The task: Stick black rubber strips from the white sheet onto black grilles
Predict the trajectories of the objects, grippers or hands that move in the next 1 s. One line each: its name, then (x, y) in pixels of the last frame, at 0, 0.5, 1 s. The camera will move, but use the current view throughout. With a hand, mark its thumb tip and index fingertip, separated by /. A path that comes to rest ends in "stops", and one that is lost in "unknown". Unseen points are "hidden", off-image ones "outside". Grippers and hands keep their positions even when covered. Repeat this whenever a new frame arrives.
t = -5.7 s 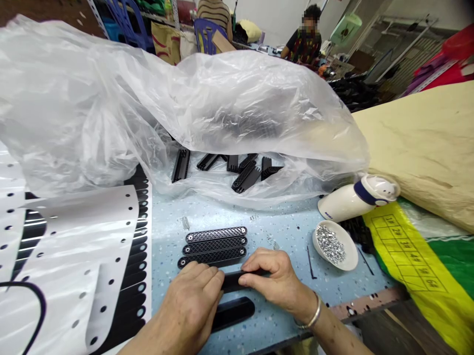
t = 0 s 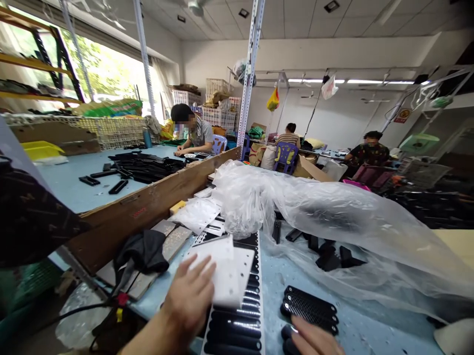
white perforated backing sheet: (221, 270) (225, 352) outside
left hand: (204, 284)/(212, 288) outside/(195, 331) outside/(229, 352)

